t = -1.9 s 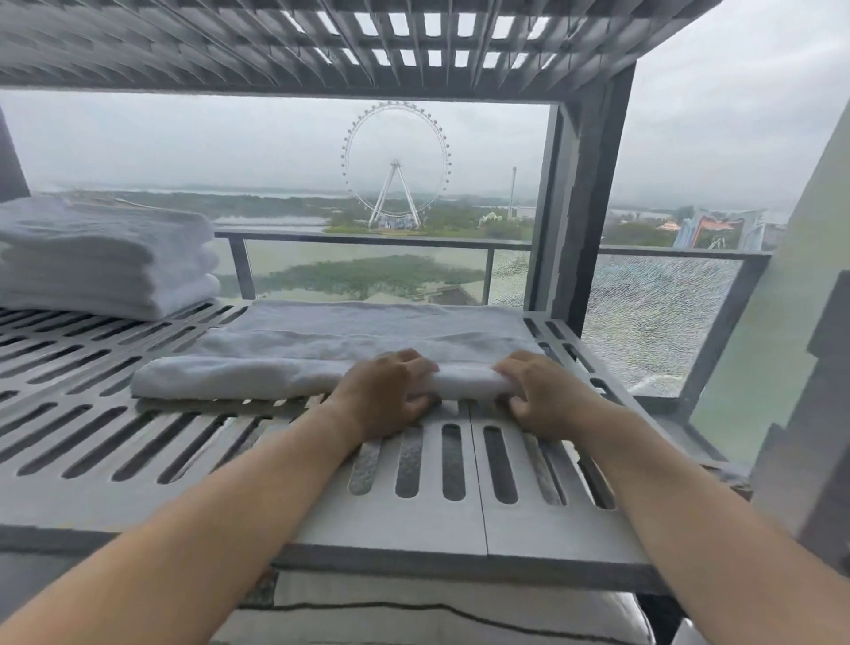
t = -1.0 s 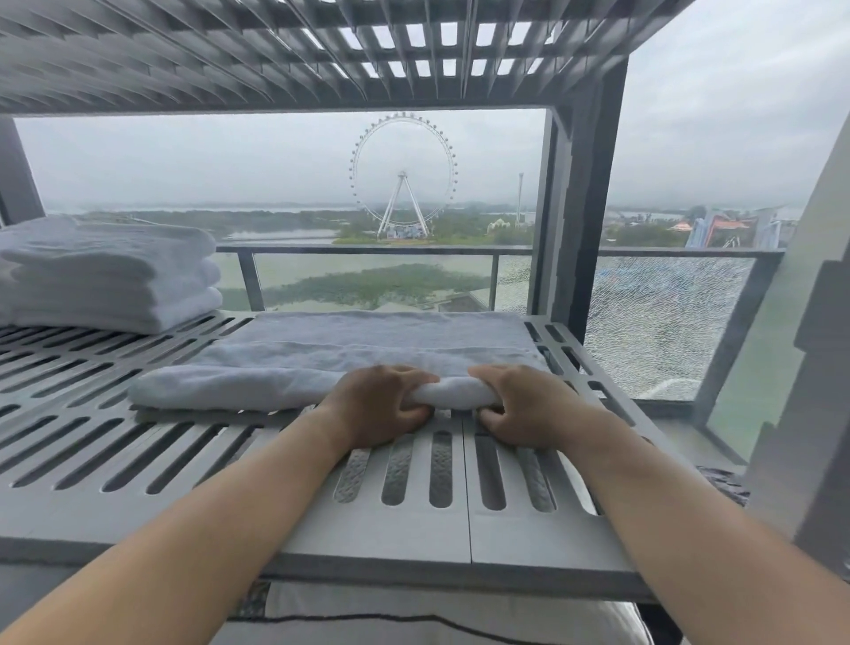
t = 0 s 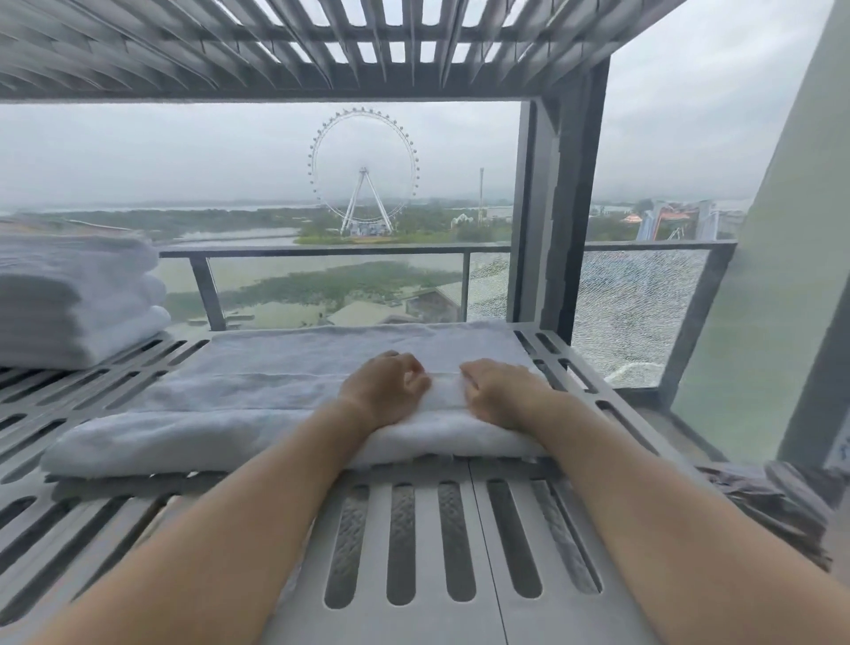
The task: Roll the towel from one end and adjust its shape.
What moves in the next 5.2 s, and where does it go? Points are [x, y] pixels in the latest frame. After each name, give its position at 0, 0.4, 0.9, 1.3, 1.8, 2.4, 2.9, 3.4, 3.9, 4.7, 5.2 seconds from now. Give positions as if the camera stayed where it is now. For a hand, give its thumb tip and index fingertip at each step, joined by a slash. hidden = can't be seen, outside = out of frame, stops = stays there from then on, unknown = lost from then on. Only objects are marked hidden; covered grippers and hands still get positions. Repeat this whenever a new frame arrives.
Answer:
white towel: [339, 388] [332, 388] [344, 380] [341, 384] [349, 385] [344, 389] [321, 391] [340, 393] [329, 412] [348, 400] [344, 408]
left hand: [425, 375]/[421, 374] [417, 351]/[416, 345] [404, 398]/[402, 372] [298, 400]/[299, 372] [261, 407]/[273, 379] [230, 420]/[251, 385] [268, 457]/[303, 411] [265, 432]/[324, 400] [273, 435]/[293, 440] [283, 382]/[259, 392] [283, 382]/[274, 384]
right hand: [465, 380]/[460, 373] [474, 359]/[477, 362] [420, 396]/[416, 375] [425, 400]/[417, 376] [247, 407]/[255, 385] [310, 411]/[315, 390] [340, 459]/[338, 415] [456, 449]/[420, 415] [433, 399]/[410, 394] [389, 352]/[427, 368] [394, 365]/[420, 375]

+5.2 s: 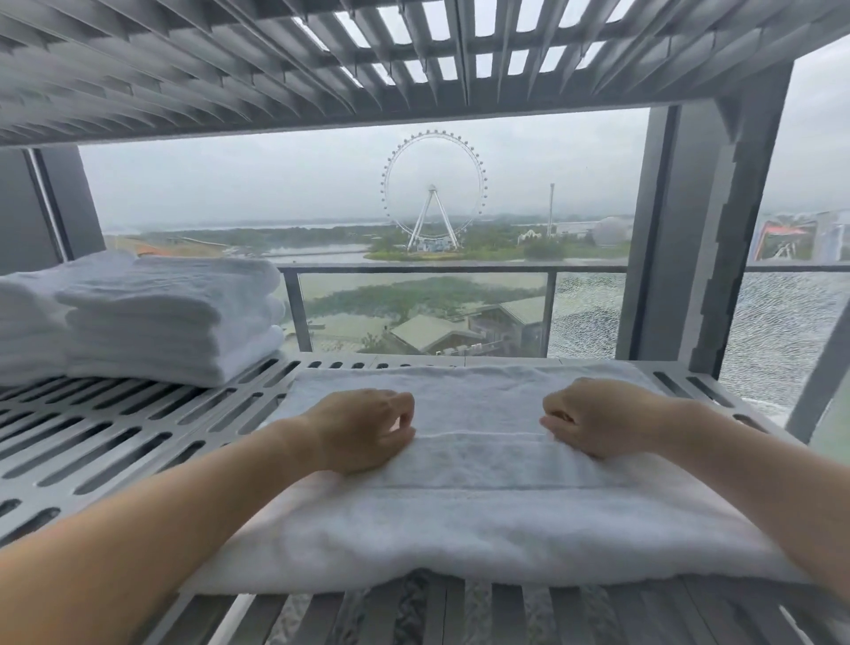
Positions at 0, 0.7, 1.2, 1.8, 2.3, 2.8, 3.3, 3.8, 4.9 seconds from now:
white towel: [481, 459] [466, 452] [463, 450] [464, 460] [500, 520] [512, 523] [494, 460] [498, 463] [475, 458]
left hand: [415, 423]/[404, 423] [448, 398]/[450, 378] [424, 371]/[417, 362] [364, 357]/[372, 355] [303, 527]/[342, 500] [411, 534]/[427, 509] [389, 468]/[410, 453] [462, 521]/[443, 472] [601, 473]/[588, 462]
right hand: [535, 411]/[570, 427] [491, 377]/[487, 362] [505, 368]/[506, 354] [542, 369]/[557, 352] [613, 492]/[578, 479] [577, 514]/[567, 499] [589, 480]/[569, 454] [570, 470]/[563, 442] [684, 476]/[696, 465]

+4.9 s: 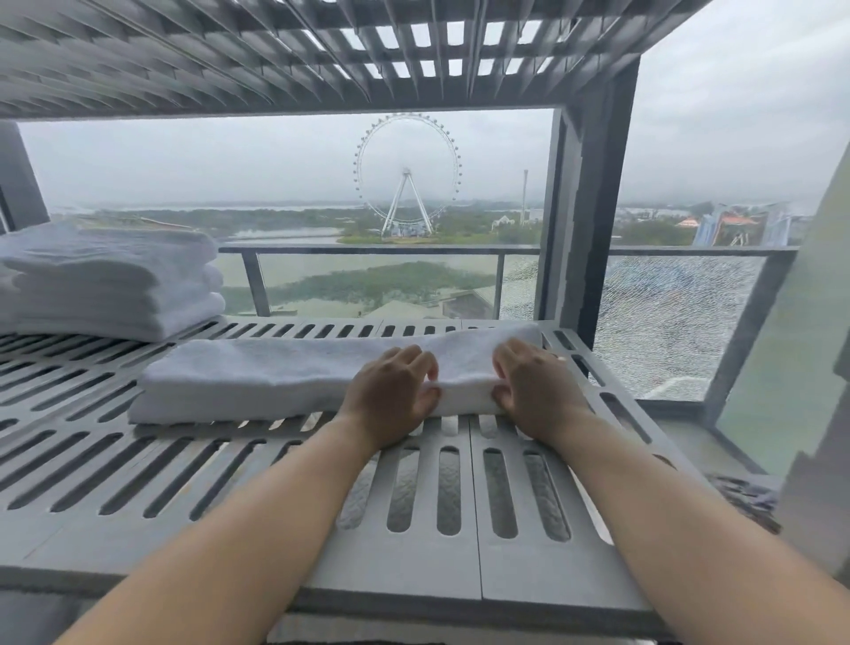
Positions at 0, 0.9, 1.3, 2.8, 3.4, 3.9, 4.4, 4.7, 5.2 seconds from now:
white towel: [348, 375] [350, 378] [358, 371] [328, 368] [306, 373] [326, 373] [302, 384] [357, 377] [351, 386]
left hand: [438, 384]/[432, 377] [445, 383]/[445, 380] [417, 388]/[418, 383] [201, 393]/[213, 376] [183, 426]/[177, 402] [173, 406]/[187, 379] [173, 367]/[180, 384] [286, 336]/[304, 322] [346, 358]/[359, 331]
right hand: [499, 386]/[502, 376] [535, 373]/[520, 374] [478, 386]/[469, 379] [245, 394]/[249, 382] [232, 405]/[238, 393] [229, 403]/[245, 370] [272, 320]/[273, 325] [297, 354]/[311, 335] [335, 363]/[353, 335]

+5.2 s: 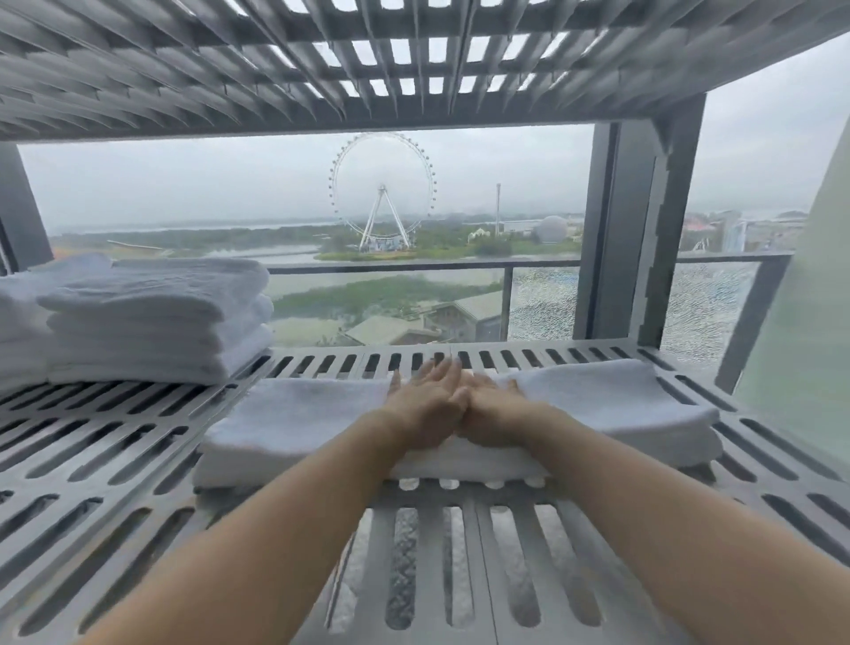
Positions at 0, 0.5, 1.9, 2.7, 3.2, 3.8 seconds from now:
white towel: [458, 426] [425, 423] [452, 416] [460, 412] [423, 418] [441, 404]
left hand: [455, 394]/[458, 363] [526, 398]/[513, 374] [405, 439]/[398, 430] [312, 481]/[282, 449] [286, 459]/[252, 446] [419, 442]/[396, 415]
right hand: [441, 401]/[447, 367] [542, 396]/[545, 369] [471, 446]/[443, 412] [385, 444]/[381, 427] [392, 446]/[408, 422] [472, 431]/[501, 423]

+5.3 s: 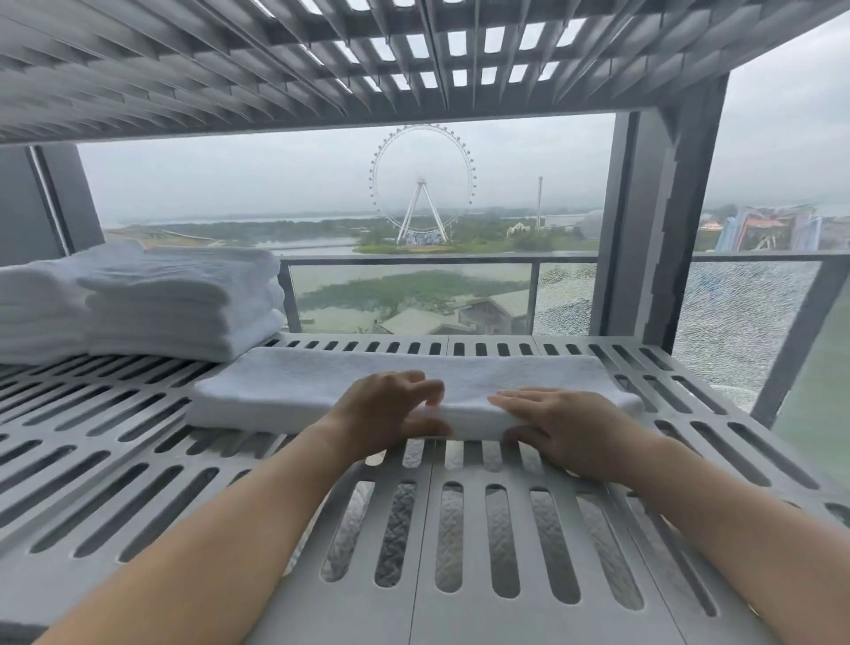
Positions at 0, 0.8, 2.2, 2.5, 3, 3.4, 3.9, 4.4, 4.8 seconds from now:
white towel: [418, 390] [420, 406] [406, 406] [403, 413] [444, 394] [492, 413] [468, 409] [497, 386] [508, 395]
left hand: [450, 427]/[431, 398] [391, 367]/[390, 362] [166, 453]/[233, 408] [180, 403]/[221, 387] [451, 291]/[456, 308] [510, 337]/[529, 309] [453, 415]/[439, 377] [424, 395]/[439, 331] [446, 403]/[437, 356]
right hand: [504, 426]/[484, 389] [394, 370]/[398, 358] [300, 411]/[286, 396] [285, 420]/[284, 401] [393, 480]/[400, 423] [566, 414]/[533, 398] [488, 414]/[459, 374] [547, 364]/[526, 330] [536, 402]/[510, 361]

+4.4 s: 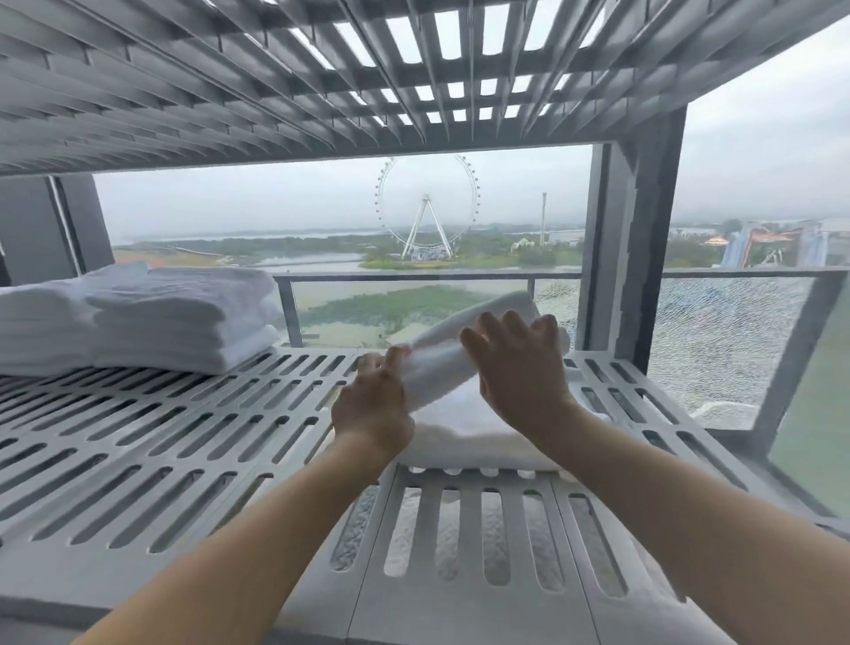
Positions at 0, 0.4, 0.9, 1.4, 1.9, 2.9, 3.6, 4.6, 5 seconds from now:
white towel: [458, 396] [470, 405] [466, 411] [466, 417] [464, 419] [453, 382] [444, 370] [450, 361] [452, 365]
left hand: [392, 404]/[408, 346] [413, 411]/[406, 369] [374, 421]/[421, 371] [403, 397]/[434, 393] [440, 345]/[443, 364] [433, 334]/[427, 327] [442, 352]/[451, 337] [444, 304]/[434, 310] [470, 326]/[457, 323]
right hand: [503, 376]/[484, 345] [496, 412]/[473, 374] [507, 400]/[470, 388] [481, 392]/[468, 375] [462, 340]/[482, 366] [464, 333]/[458, 323] [495, 320]/[483, 315] [509, 373]/[502, 363] [507, 348]/[504, 350]

